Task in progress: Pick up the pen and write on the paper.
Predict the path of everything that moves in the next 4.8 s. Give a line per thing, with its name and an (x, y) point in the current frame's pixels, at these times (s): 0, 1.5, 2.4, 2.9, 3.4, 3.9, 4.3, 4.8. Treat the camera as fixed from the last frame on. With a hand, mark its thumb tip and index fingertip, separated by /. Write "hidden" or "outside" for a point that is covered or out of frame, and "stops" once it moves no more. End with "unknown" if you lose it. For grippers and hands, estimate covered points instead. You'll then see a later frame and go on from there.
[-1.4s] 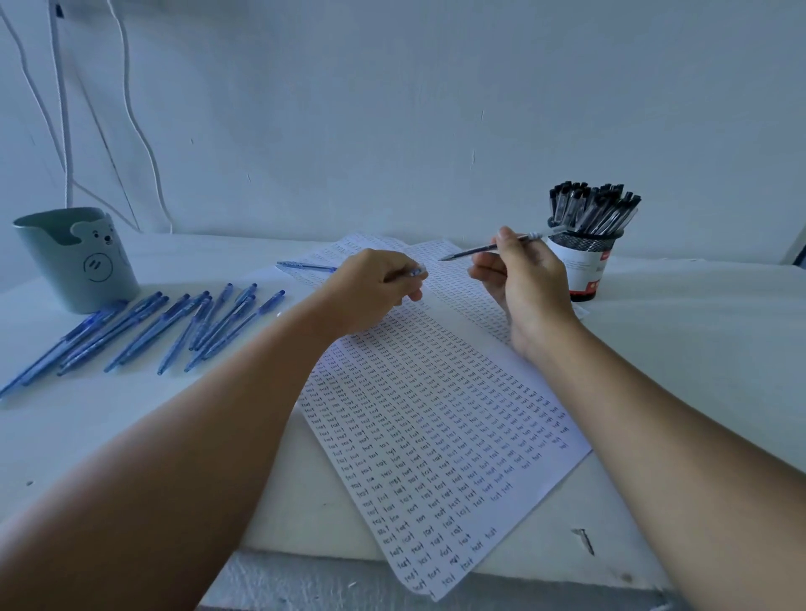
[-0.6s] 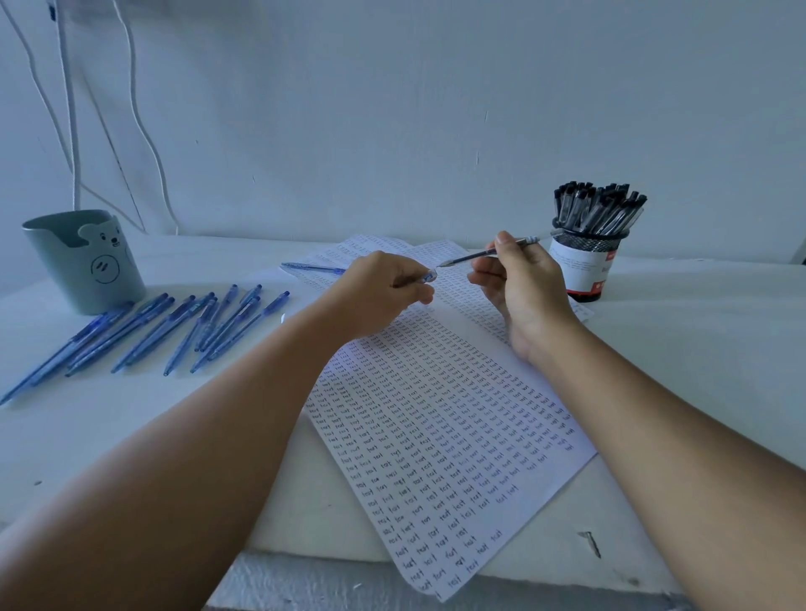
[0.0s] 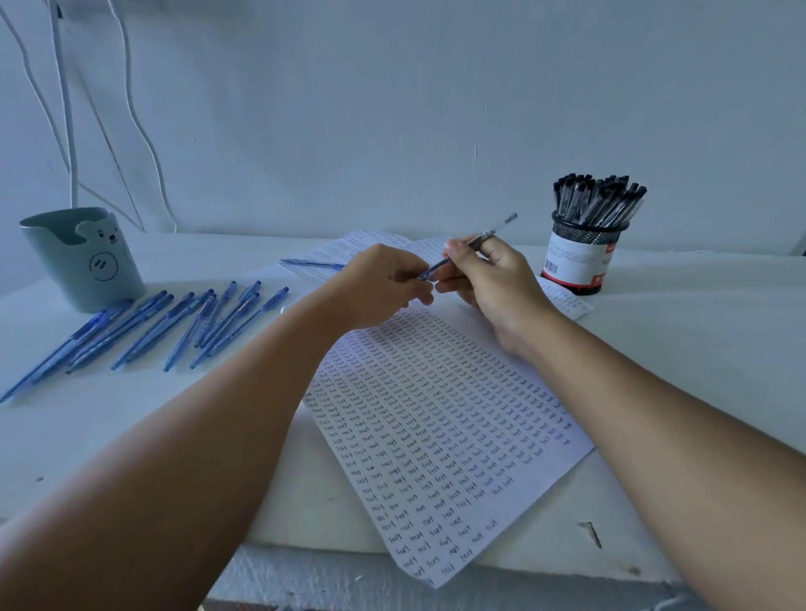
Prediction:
clear pen with dark ink: (463, 249) hidden (235, 312) stops
blue ballpoint pen: (315, 265) (351, 267) (445, 230) (482, 273) (475, 258) (464, 274) (485, 270) (483, 274)
left hand: (428, 284)/(433, 294) (323, 279)/(336, 273) (404, 256)/(390, 216) (404, 292)/(392, 269) (403, 287)/(385, 267) (414, 288)/(378, 275) (417, 288)/(379, 278) (416, 276)/(377, 272)
right hand: (450, 242)/(445, 254) (368, 283)/(377, 271) (466, 203)/(449, 213) (523, 228)/(497, 248) (484, 225)/(451, 251) (437, 273)/(431, 281) (446, 276)/(447, 282) (444, 282)/(448, 293)

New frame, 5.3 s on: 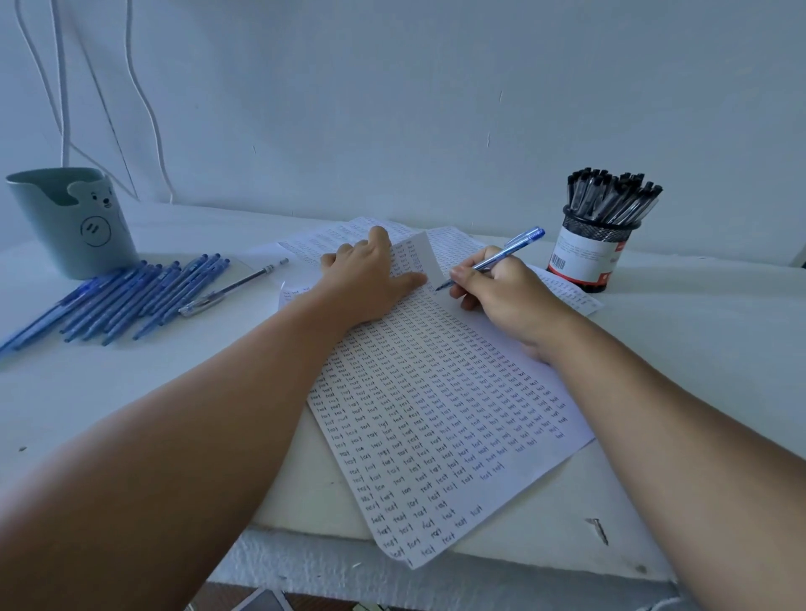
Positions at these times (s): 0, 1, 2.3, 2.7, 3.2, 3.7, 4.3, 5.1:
left hand: (425, 271)/(382, 259) (426, 274)/(385, 257) (426, 298)/(431, 284) (423, 299)/(425, 284) stops
right hand: (452, 267)/(454, 276) (450, 271)/(450, 280) (441, 269)/(448, 283) stops

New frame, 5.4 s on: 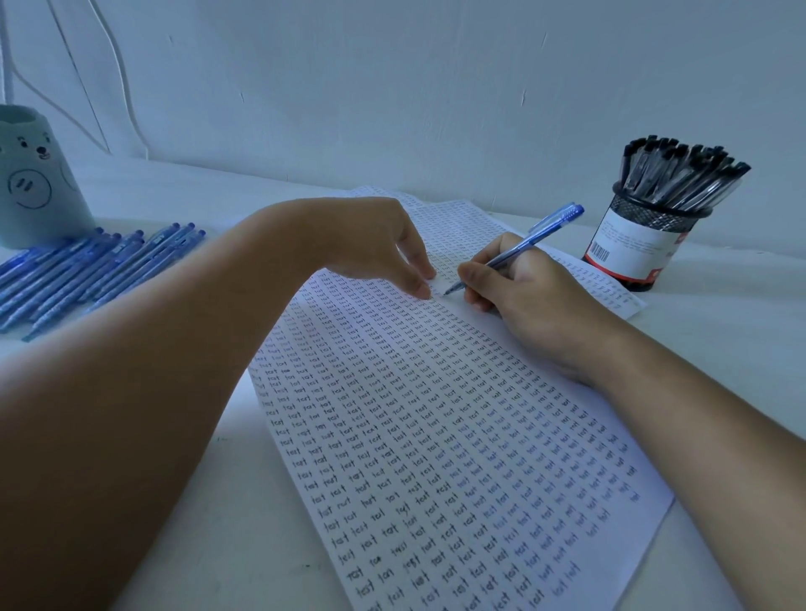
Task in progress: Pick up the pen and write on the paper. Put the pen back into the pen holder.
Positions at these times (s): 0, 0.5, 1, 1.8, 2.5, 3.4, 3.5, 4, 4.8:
blue ballpoint pen: (514, 251) (536, 241) (507, 195) (437, 237) (255, 258) (126, 309) (135, 315) stops
bunch of blue pens: hidden hidden hidden hidden hidden (115, 301) (113, 303) (151, 295) (91, 267)
left hand: (432, 292)/(436, 275) (431, 293)/(435, 275) (405, 267)/(426, 236) (408, 255)/(417, 240) (258, 197)/(246, 184) (148, 238)/(86, 217) (173, 239)/(91, 209) (211, 241)/(119, 203) (109, 160)/(100, 168)
right hand: (458, 263)/(464, 276) (478, 245)/(481, 261) (483, 212)/(482, 234) (450, 236)/(438, 250) (295, 220)/(316, 182) (220, 245)/(227, 240) (212, 230)/(229, 228) (184, 235)/(243, 222) (142, 215)/(174, 217)

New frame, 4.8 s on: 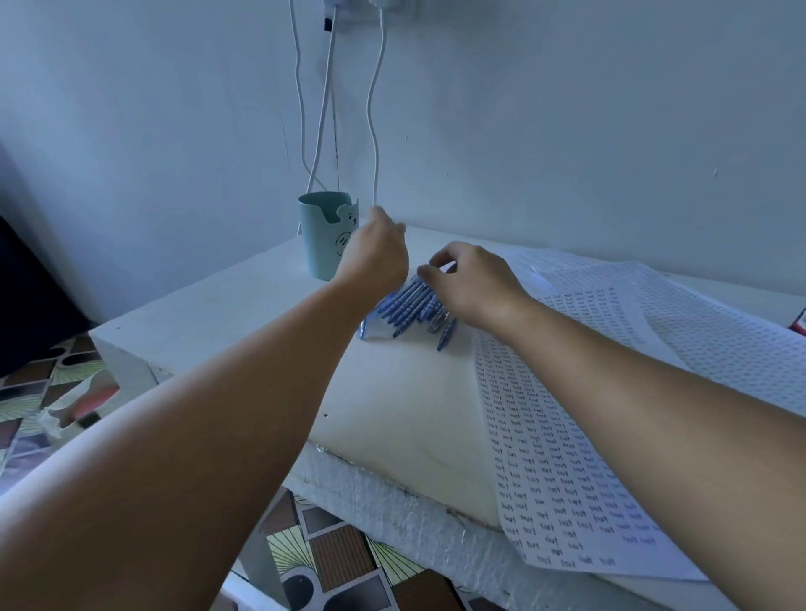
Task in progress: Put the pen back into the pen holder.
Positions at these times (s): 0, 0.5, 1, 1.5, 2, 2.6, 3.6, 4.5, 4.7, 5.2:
bunch of blue pens: (371, 296) (357, 229) (339, 142) (306, 120) (285, 115) (316, 173) hidden hidden hidden hidden
bunch of blue pens: (413, 306) (394, 305) (388, 301) (374, 229) (354, 117) (340, 157) hidden hidden hidden hidden
blue ballpoint pen: hidden (348, 299) (348, 299) (348, 299) (348, 299) (348, 299) (348, 299) (348, 299) (332, 306) (353, 169)
pair of blue pens: hidden hidden hidden (381, 288) (381, 288) (381, 288) (381, 288) (379, 295) (383, 291) (405, 189)
right hand: (420, 265)/(430, 266) (424, 300)/(390, 297) (398, 298)/(378, 300) (383, 238)/(376, 239) (377, 87)/(377, 92) (339, 161)/(346, 164) (389, 263)/(385, 258) (397, 292)/(392, 287) (402, 290)/(390, 291) (406, 199)/(400, 198)

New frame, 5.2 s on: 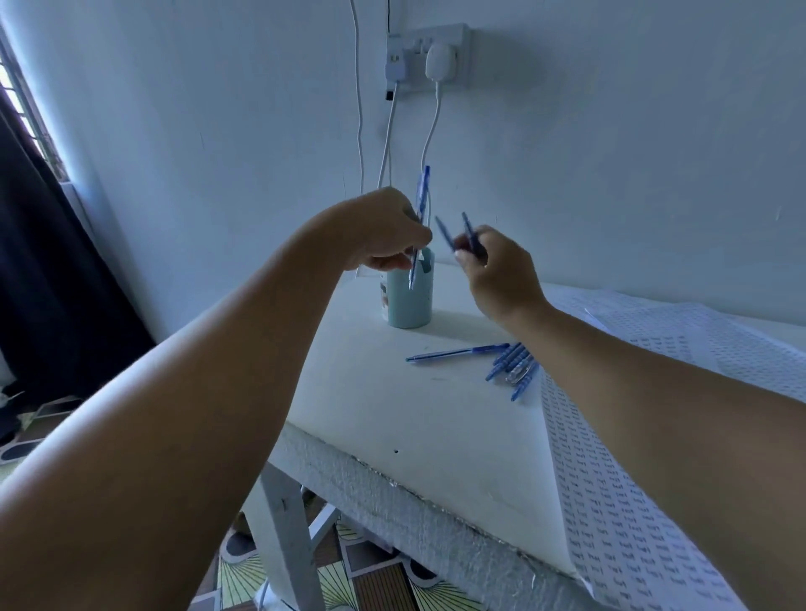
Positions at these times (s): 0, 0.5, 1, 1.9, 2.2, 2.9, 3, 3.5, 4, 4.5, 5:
clear pen with dark ink: hidden hidden hidden (558, 376) (558, 376) (558, 376) (558, 376) (522, 362) (516, 318) (486, 197) (439, 182)
blue ballpoint pen: (419, 227) (393, 202) (389, 239) hidden hidden hidden hidden hidden hidden hidden hidden
pair of blue pens: (463, 242) (450, 197) (406, 240) hidden hidden hidden hidden hidden hidden hidden hidden
bunch of blue pens: (458, 353) (458, 353) (458, 353) (468, 351) (500, 314) (479, 329) (479, 324) (475, 276) (476, 228) (392, 161) (380, 185)
left hand: (421, 238)/(417, 239) (396, 223)/(393, 218) (409, 237)/(393, 232) (468, 339)/(465, 337) (499, 317)/(489, 311) (488, 337)/(469, 334) (480, 323)/(467, 329) (473, 269)/(473, 277) (470, 229)/(472, 235) (390, 157)/(395, 164) (378, 179)/(380, 186)
right hand: (464, 249)/(457, 248) (448, 181)/(448, 179) (410, 229)/(422, 224) (536, 320)/(536, 319) (529, 329)/(530, 318) (516, 335)/(501, 334) (510, 335)/(500, 330) (494, 337)/(485, 337) (490, 313)/(490, 316) (486, 218)/(481, 208) (455, 190)/(461, 184)

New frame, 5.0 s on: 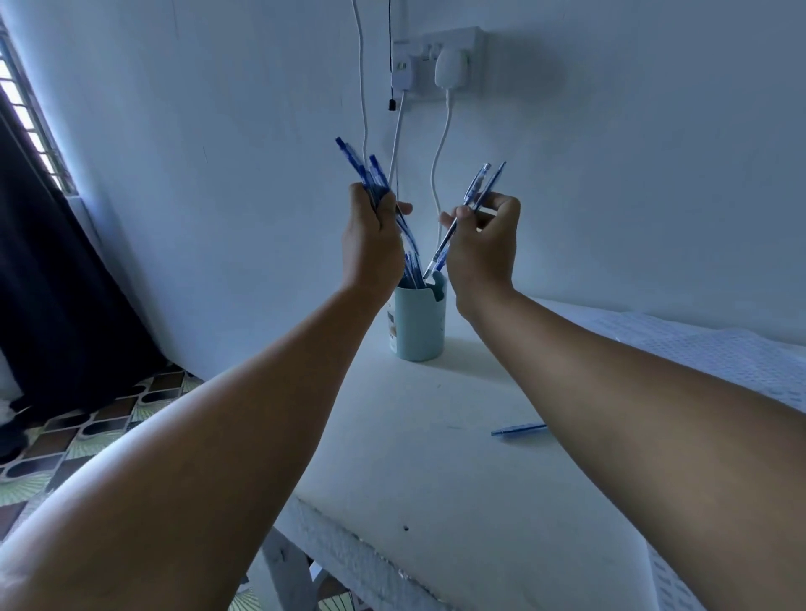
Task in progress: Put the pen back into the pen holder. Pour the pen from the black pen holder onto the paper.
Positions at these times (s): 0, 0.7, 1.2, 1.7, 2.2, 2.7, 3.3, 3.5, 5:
blue ballpoint pen: (523, 430) (523, 430) (523, 430) (525, 442) (494, 285) (457, 240) hidden hidden hidden
paper sheet with handwriting: (667, 580) (667, 580) (667, 580) (667, 580) (667, 580) (667, 580) (667, 580) (667, 580) outside
bunch of blue pens: (385, 208) (403, 256) hidden hidden hidden hidden hidden hidden hidden
left hand: (383, 198)/(386, 206) (424, 242)/(408, 240) (465, 245)/(454, 245) (493, 338)/(487, 347) (427, 260)/(416, 264) (441, 288)/(396, 257) (457, 293)/(406, 257) (466, 297)/(410, 258) (805, 455)/(756, 453)
right hand: (470, 210)/(477, 203) (433, 259)/(433, 261) (481, 301)/(483, 293) (513, 418)/(513, 414) (494, 266)/(491, 272) (474, 221)/(475, 226) (450, 273)/(451, 279) (472, 298)/(481, 289) outside/(785, 320)

